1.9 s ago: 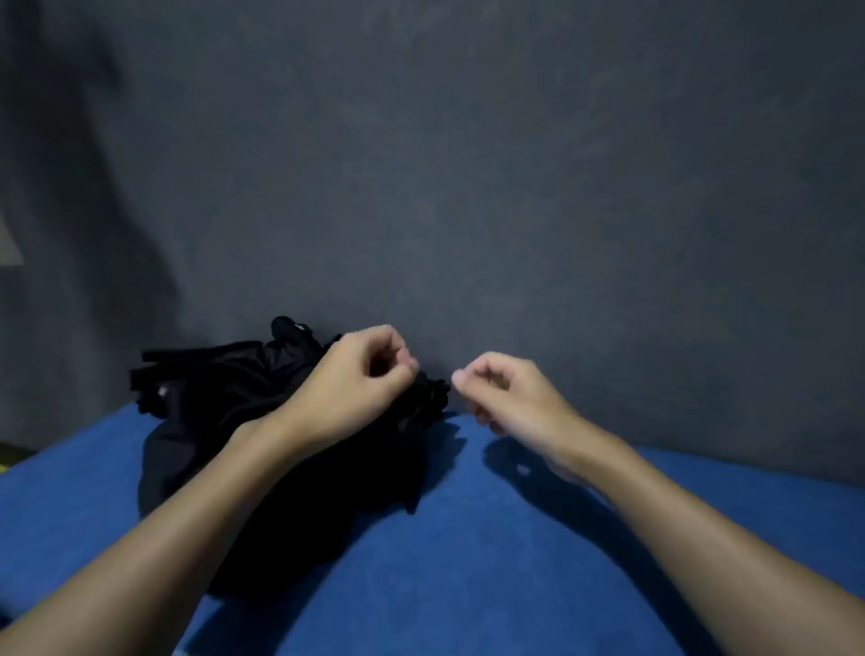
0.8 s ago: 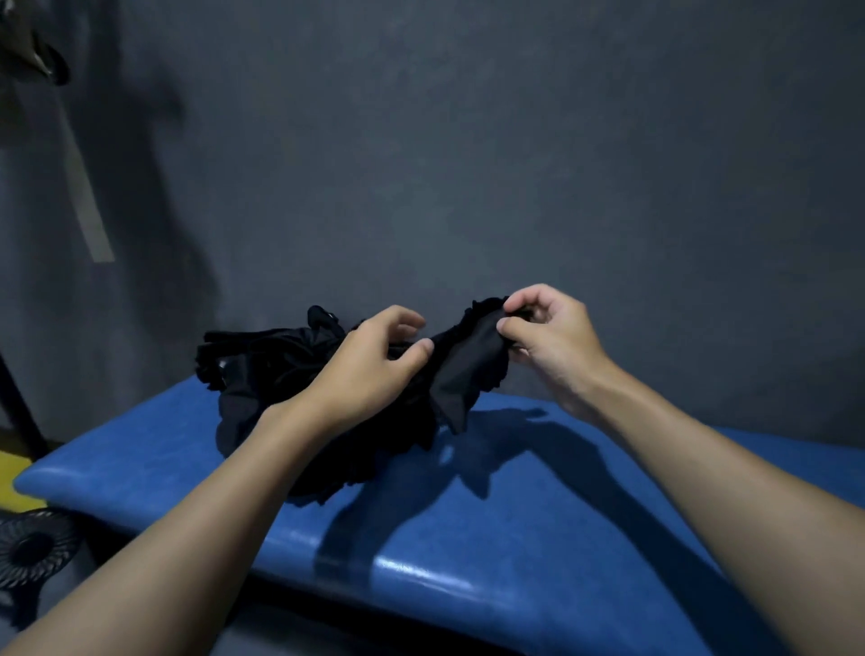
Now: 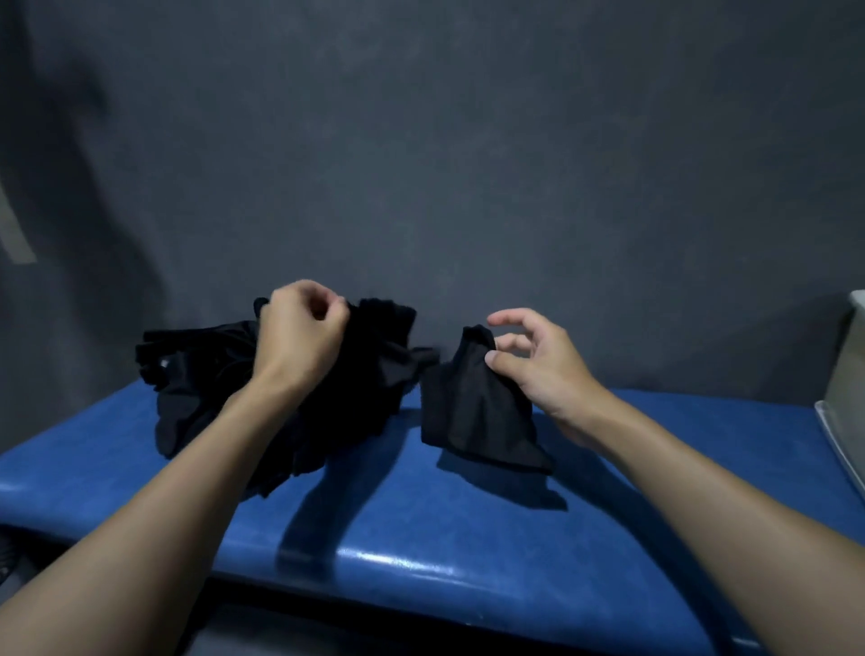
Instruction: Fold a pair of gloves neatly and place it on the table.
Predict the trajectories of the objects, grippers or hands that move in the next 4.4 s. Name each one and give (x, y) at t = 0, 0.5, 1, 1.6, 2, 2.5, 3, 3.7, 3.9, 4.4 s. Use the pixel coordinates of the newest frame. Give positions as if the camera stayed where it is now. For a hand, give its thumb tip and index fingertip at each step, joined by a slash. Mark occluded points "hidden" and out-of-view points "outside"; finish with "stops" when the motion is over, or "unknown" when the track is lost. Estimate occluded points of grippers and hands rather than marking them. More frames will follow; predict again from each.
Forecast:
black fingerless glove: (480, 406) (522, 417) (564, 428) (571, 476) (561, 484) (581, 462) (568, 458) (568, 473) stops
left hand: (337, 298)/(342, 311) (438, 329)/(441, 321) (535, 365)/(526, 377) (527, 391)/(514, 392) (528, 446)/(530, 438) (558, 479)/(563, 438) (562, 486)/(545, 435) (472, 394)/(463, 365) (366, 367)/(367, 350) (224, 362)/(232, 365)
right hand: (487, 356)/(484, 325) (514, 369)/(503, 357) (559, 377)/(553, 370) (603, 382)/(610, 373) (563, 472)/(570, 454) (581, 506)/(581, 433) (576, 486)/(579, 423) (481, 418)/(480, 387) (403, 396)/(402, 376) (291, 355)/(289, 337)

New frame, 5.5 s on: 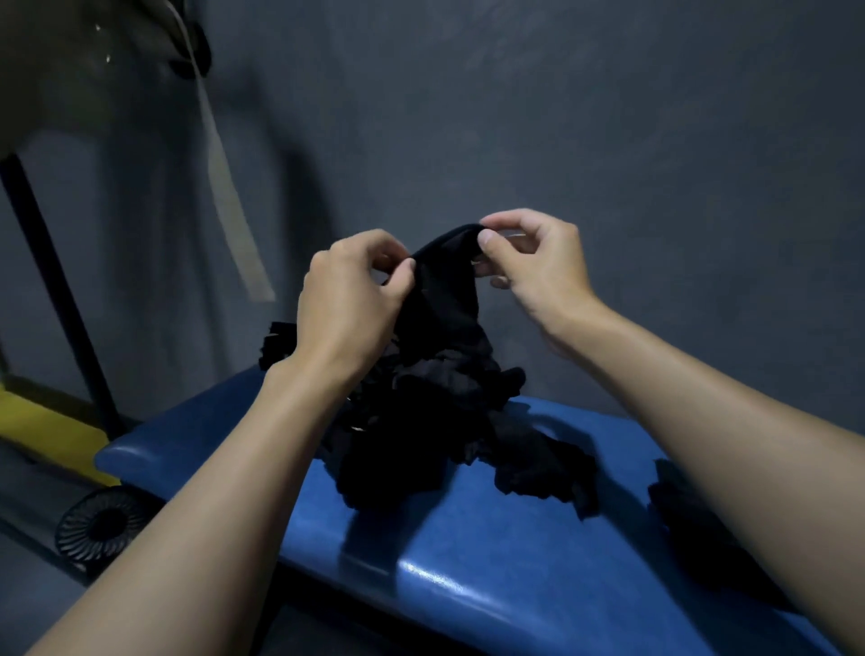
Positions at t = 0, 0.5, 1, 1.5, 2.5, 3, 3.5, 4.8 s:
black fingerless glove: (441, 298) (633, 375) (727, 461) (766, 437) (734, 518) (735, 523) (725, 510) (730, 518)
left hand: (408, 256)/(413, 263) (606, 328)/(606, 337) (756, 409)/(747, 410) (735, 434)/(665, 384) (684, 470)/(659, 492) (679, 473)/(700, 475) (694, 490)/(686, 469) (719, 529)/(695, 472)
right hand: (483, 236)/(479, 230) (688, 318)/(677, 291) (782, 376)/(728, 385) (807, 434)/(823, 423) (750, 522)/(748, 480) (750, 530)/(745, 497) (758, 508)/(746, 483) (820, 528)/(767, 493)

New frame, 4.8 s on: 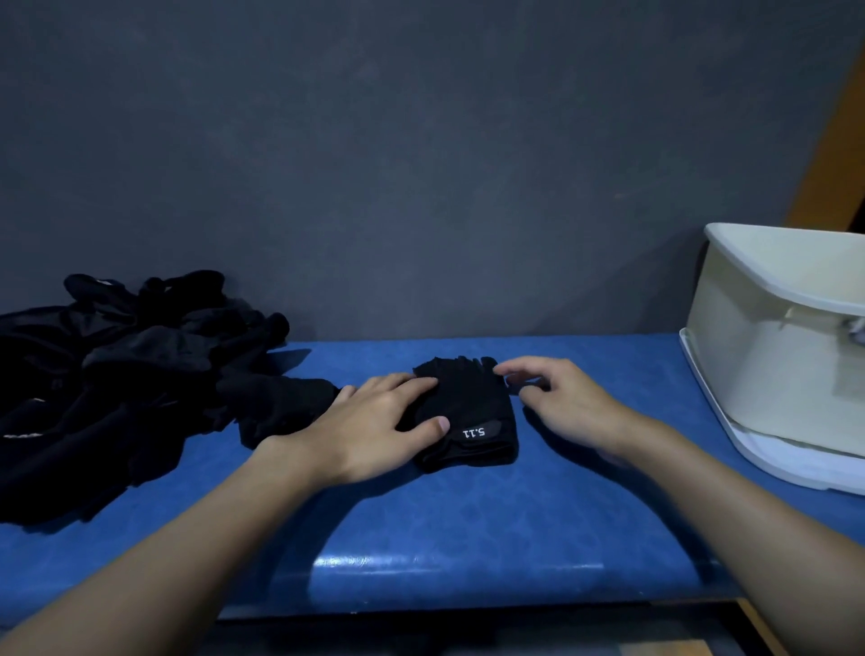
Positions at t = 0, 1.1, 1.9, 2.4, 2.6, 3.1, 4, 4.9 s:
black fingerless glove: (469, 440) (457, 436) (458, 439) (466, 433) (472, 436) (478, 456) (473, 449) (461, 416)
black fingerless glove: (464, 403) (452, 400) (453, 402) (463, 397) (470, 399) (477, 419) (473, 419) (460, 399)
left hand: (445, 416)/(438, 372) (387, 399)/(409, 387) (399, 411)/(430, 399) (444, 462)/(449, 419) (444, 447)/(444, 423) (438, 408)/(445, 383) (449, 496)/(455, 413) (430, 389)/(412, 414)
right hand: (526, 389)/(491, 374) (468, 419)/(457, 408) (461, 455)/(449, 411) (501, 453)/(484, 421) (505, 450)/(489, 421) (498, 399)/(481, 371) (507, 452)/(478, 440) (494, 401)/(489, 357)

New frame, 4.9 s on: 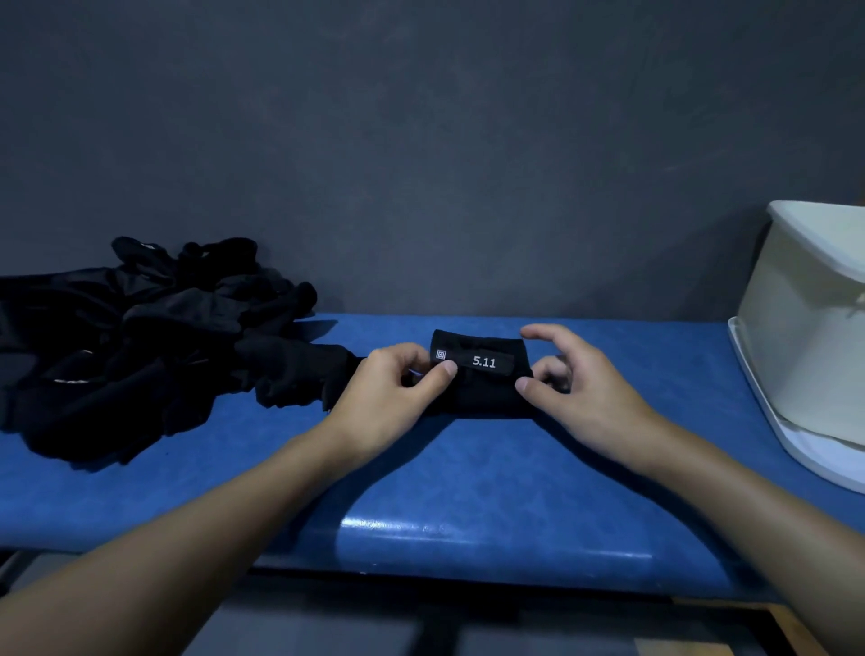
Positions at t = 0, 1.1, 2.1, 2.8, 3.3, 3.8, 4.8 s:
black fingerless glove: (480, 390) (496, 382) (589, 333) (588, 324) (574, 321) (586, 321) (586, 321)
black fingerless glove: (480, 372) (496, 369) (590, 324) (589, 315) (579, 311) (587, 311) (587, 311)
black fingerless glove: (295, 371) (295, 371) (295, 371) (295, 371) (295, 371) (295, 371) (370, 352)
left hand: (451, 362)/(432, 386) (477, 384)/(464, 352) (580, 340)/(564, 316) (576, 327)/(563, 303) (554, 323)/(540, 296) (349, 334)/(345, 331) (331, 326)/(324, 298)
right hand: (517, 378)/(514, 334) (518, 381)/(517, 338) (612, 332)/(626, 303) (604, 323)/(621, 297) (597, 325)/(613, 294) (391, 367)/(393, 339) (402, 304)/(395, 317)

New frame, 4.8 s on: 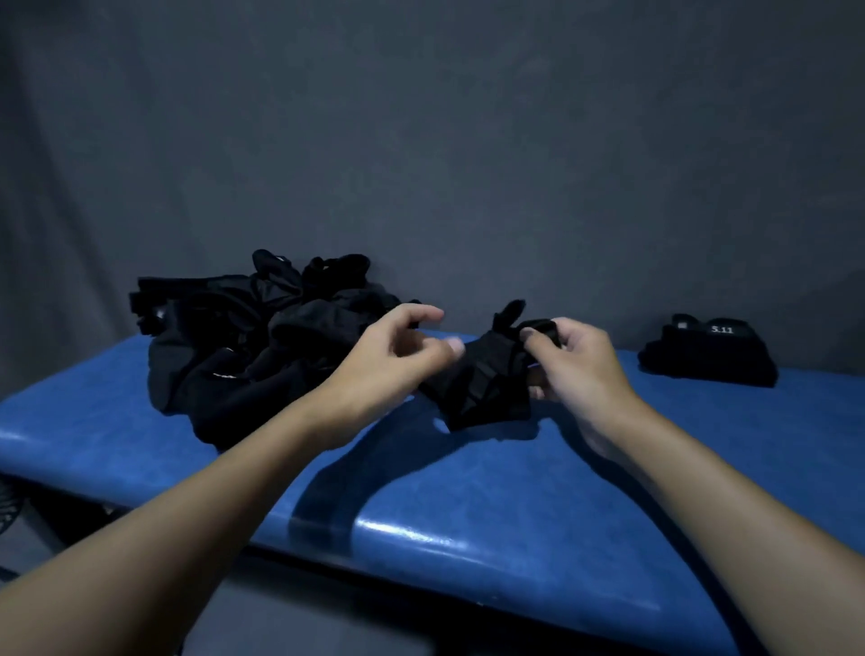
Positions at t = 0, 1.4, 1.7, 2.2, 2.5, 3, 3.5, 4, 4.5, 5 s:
black fingerless glove: (489, 375) (541, 430) (537, 426) (541, 427) (540, 439) stops
black fingerless glove: (331, 322) (331, 322) (331, 322) (331, 322) (331, 322) (337, 326) (321, 325) (350, 289) (459, 341) (486, 339)
left hand: (460, 346)/(450, 318) (529, 438)/(511, 402) (526, 447)/(506, 385) (519, 454)/(498, 391) (495, 419)/(483, 376) (318, 327)/(318, 305) (280, 318)/(290, 311) (313, 256)/(321, 252) (446, 299)/(445, 281) (487, 272)/(484, 283)
right hand: (523, 329)/(516, 342) (541, 454)/(529, 385) (548, 454)/(540, 378) (556, 466)/(535, 383) (524, 426)/(512, 364) (375, 385)/(375, 340) (338, 354)/(336, 314) (385, 311)/(387, 257) (506, 291)/(509, 299) (516, 323)/(530, 276)

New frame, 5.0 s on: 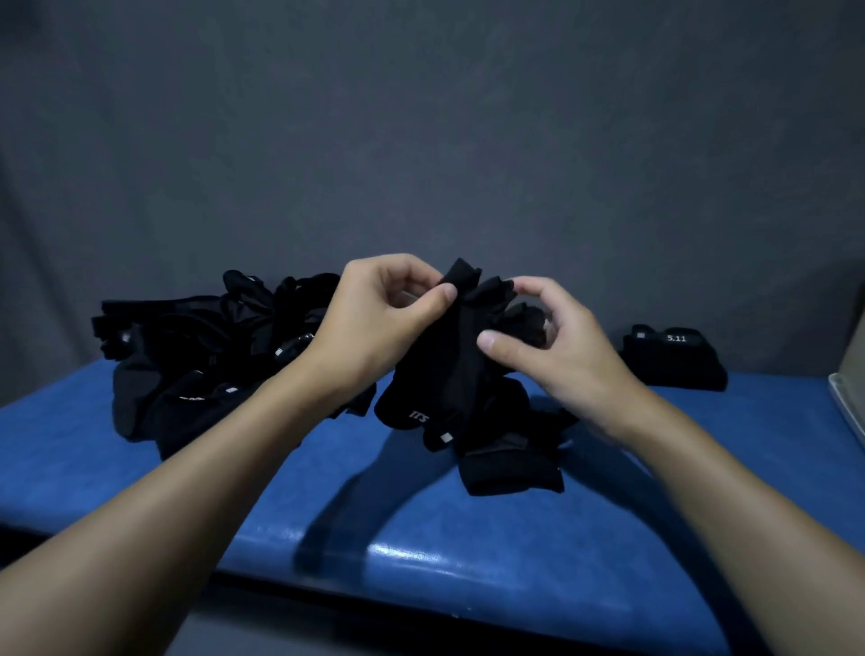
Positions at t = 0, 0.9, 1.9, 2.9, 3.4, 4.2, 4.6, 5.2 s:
black fingerless glove: (453, 354) (478, 366) (505, 400) (507, 422) stops
left hand: (451, 290)/(448, 301) (442, 286)/(434, 313) (475, 392)/(466, 350) (491, 458)/(498, 424) (496, 458)/(502, 461) (505, 451)/(503, 409) (476, 423)/(470, 391) (474, 422)/(478, 408)
right hand: (480, 338)/(492, 293) (506, 367)/(503, 321) (518, 395)/(517, 365) (541, 460)/(526, 418) (541, 452)/(535, 457) (573, 420)/(565, 416) (503, 406)/(493, 384) (528, 395)/(531, 406)

